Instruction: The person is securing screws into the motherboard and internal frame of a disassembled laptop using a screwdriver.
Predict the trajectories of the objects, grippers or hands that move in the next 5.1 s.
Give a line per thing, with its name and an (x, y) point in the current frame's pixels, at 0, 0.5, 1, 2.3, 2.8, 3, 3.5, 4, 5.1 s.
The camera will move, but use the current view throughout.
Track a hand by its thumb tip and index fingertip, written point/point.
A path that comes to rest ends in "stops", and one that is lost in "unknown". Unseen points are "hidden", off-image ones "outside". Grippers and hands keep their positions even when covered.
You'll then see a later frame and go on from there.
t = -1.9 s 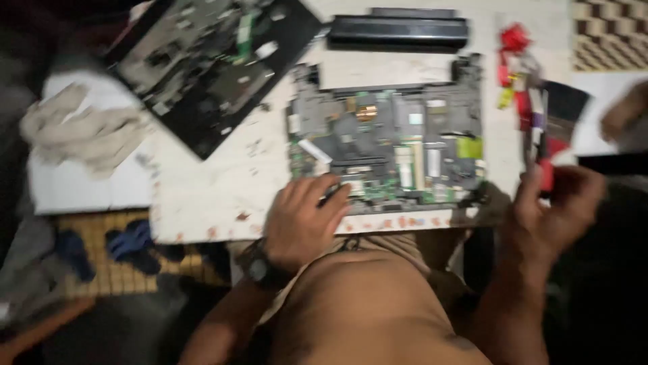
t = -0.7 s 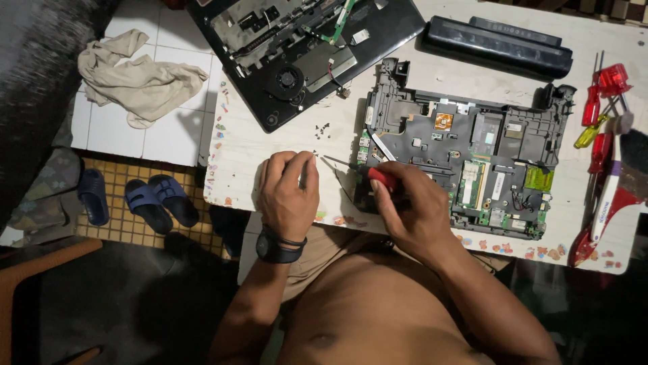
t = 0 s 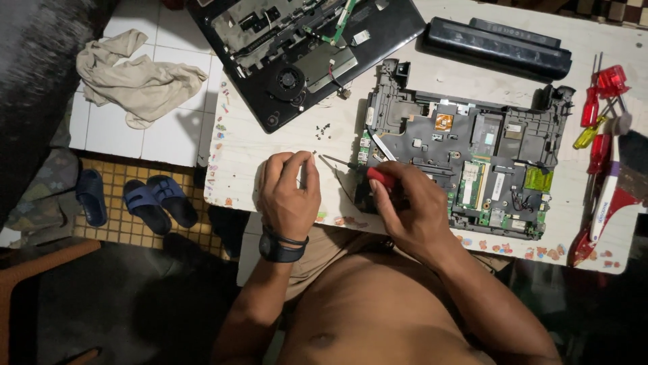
red-handled screwdriver with black collar: (370, 172) (374, 174) (417, 199) (430, 223) (433, 222) (435, 228) (453, 251) (500, 248) (469, 217)
tiny black screw: (320, 154) (323, 156) (346, 170) (351, 196) (354, 200) (365, 207) (389, 222) hidden hidden
left hand: (305, 157)/(308, 156) (303, 161)/(305, 154) (339, 183)/(342, 173) (345, 197)/(354, 199) (352, 195)/(358, 201) (358, 200)/(359, 209) (389, 216)/(387, 222) (395, 207)/(404, 189) (403, 215)/(410, 195)
right hand: (375, 184)/(377, 167) (380, 186)/(383, 171) (426, 210)/(436, 193) (439, 236)/(449, 217) (440, 233)/(450, 218) (443, 242)/(449, 227) (459, 264)/(467, 249) (509, 260)/(519, 243) (469, 220)/(475, 211)

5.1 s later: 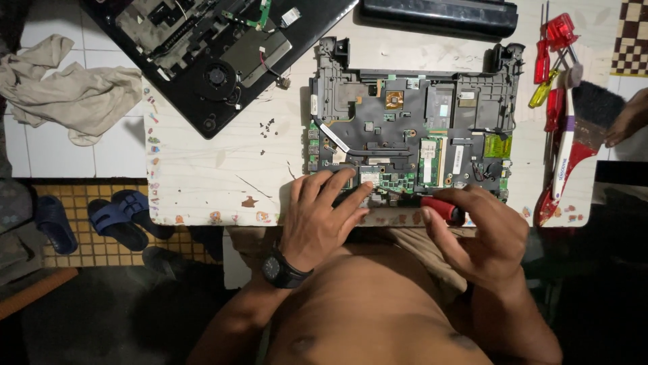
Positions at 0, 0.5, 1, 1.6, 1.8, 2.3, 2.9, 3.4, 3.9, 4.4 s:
red-handled screwdriver with black collar: (425, 204) (405, 203) (398, 197) (399, 202) (391, 195) (401, 203) (398, 198) (398, 196) (421, 197) (407, 195)
left hand: (366, 205)/(369, 184) (377, 201)/(374, 182) (384, 199)/(378, 189) (388, 202)/(381, 190) (373, 198)/(382, 185) (379, 200)/(381, 197) (388, 204)/(388, 186) (384, 197)/(391, 174) (385, 196)/(390, 164) (372, 201)/(379, 156)
right hand: (426, 207)/(431, 196) (381, 208)/(426, 207) (395, 206)/(400, 190) (376, 214)/(428, 207) (396, 211)/(392, 192) (389, 226)/(408, 181) (396, 211)/(407, 206) (400, 207)/(401, 191) (428, 201)/(432, 192) (413, 198)/(414, 188)

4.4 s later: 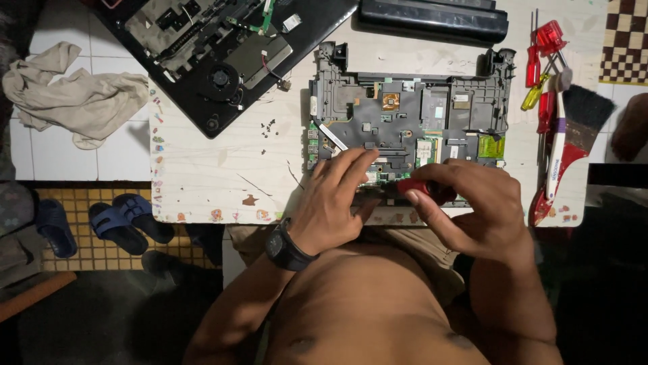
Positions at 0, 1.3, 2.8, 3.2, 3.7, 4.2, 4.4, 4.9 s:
red-handled screwdriver with black collar: (403, 188) (383, 200) (424, 183) (417, 177) (390, 179) (340, 169) (323, 159) (305, 147)
left hand: (370, 198)/(377, 154) (369, 198)/(369, 189) (373, 192)/(366, 169) (330, 179)/(331, 173) (271, 154)/(260, 140) (255, 155)/(257, 153) (255, 156)/(255, 153) (248, 151)/(247, 142)
right hand: (409, 191)/(409, 180) (354, 216)/(414, 207) (430, 178)/(437, 172) (436, 168)/(434, 163) (402, 174)/(404, 168) (343, 173)/(347, 161) (326, 164)/(331, 150) (309, 151)/(312, 137)

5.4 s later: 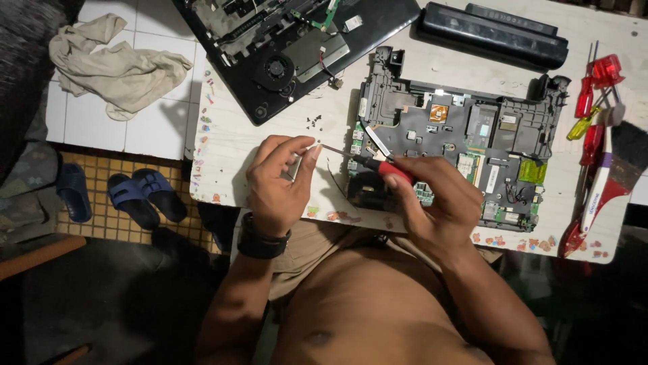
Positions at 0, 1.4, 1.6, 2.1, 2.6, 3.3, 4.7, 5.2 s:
red-handled screwdriver with black collar: (382, 168) (412, 211) (413, 214) (444, 218) (504, 209) (462, 204) (443, 204) (427, 203)
tiny black screw: (317, 143) (344, 157) (348, 159) (367, 183) hidden hidden hidden hidden
left hand: (316, 151)/(313, 144) (336, 157)/(348, 156) (341, 162)/(350, 160) (365, 186)/(369, 186) (397, 203)/(391, 183) (373, 201)/(398, 182) (365, 209)/(399, 182) (416, 198)/(407, 190)
right hand: (388, 174)/(393, 161) (413, 222)/(421, 223) (410, 231)/(427, 221) (457, 225)/(457, 213) (545, 215)/(526, 199) (472, 198)/(476, 196) (430, 203)/(448, 196) (404, 210)/(452, 213)

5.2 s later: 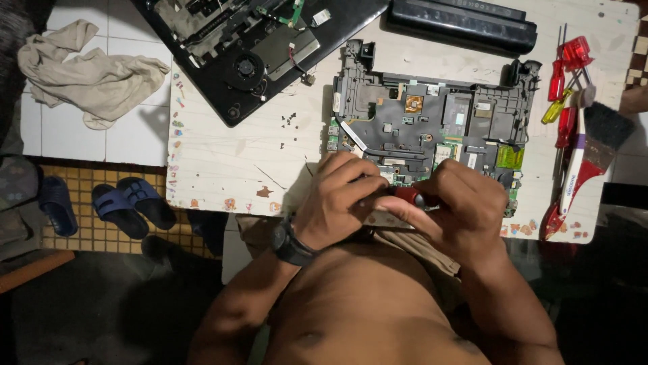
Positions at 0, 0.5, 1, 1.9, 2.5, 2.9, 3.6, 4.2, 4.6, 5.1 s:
left hand: (391, 190)/(383, 182) (399, 206)/(383, 184) (403, 224)/(395, 182) (400, 214)/(403, 174) (364, 200)/(410, 164) (350, 189)/(390, 165) (335, 172)/(374, 166) (338, 169)/(372, 166) (350, 168)/(373, 167) (346, 170)/(372, 166)
right hand: (379, 202)/(427, 202) (386, 198)/(412, 198) (387, 201)/(434, 200) (382, 209)/(422, 196) (398, 208)/(398, 186) (402, 201)/(413, 191) (397, 201)/(411, 190) (395, 201)/(399, 188) (386, 211)/(400, 191) (381, 204)/(402, 193)

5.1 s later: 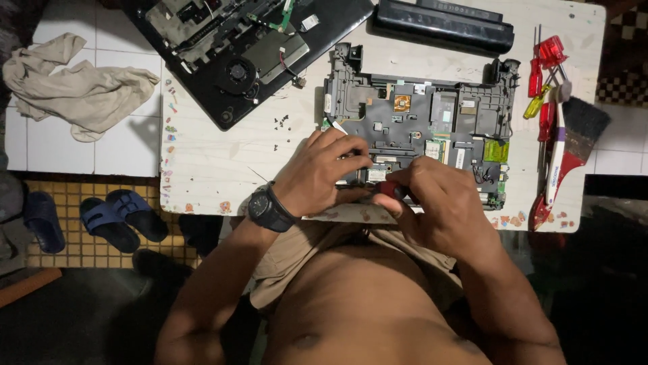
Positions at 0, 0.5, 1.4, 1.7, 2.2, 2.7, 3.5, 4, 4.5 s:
red-handled screwdriver with black collar: (386, 189) (422, 188) (407, 183) (407, 181) (398, 189) (394, 188) (398, 193) (611, 169) (546, 167)
left hand: (340, 169)/(366, 164) (366, 188)/(371, 164) (371, 189)/(372, 163) (362, 184)/(372, 162) (356, 195)/(367, 164) (372, 189)/(367, 163) (365, 192)/(368, 164) (372, 195)/(371, 165) (374, 192)/(381, 172)
right hand: (377, 198)/(396, 185) (429, 197)/(428, 178) (409, 190)/(408, 169) (409, 191)/(407, 169) (410, 206)/(394, 187) (408, 199)/(392, 187) (403, 202)/(397, 190) (616, 194)/(628, 177) (542, 182)/(556, 176)

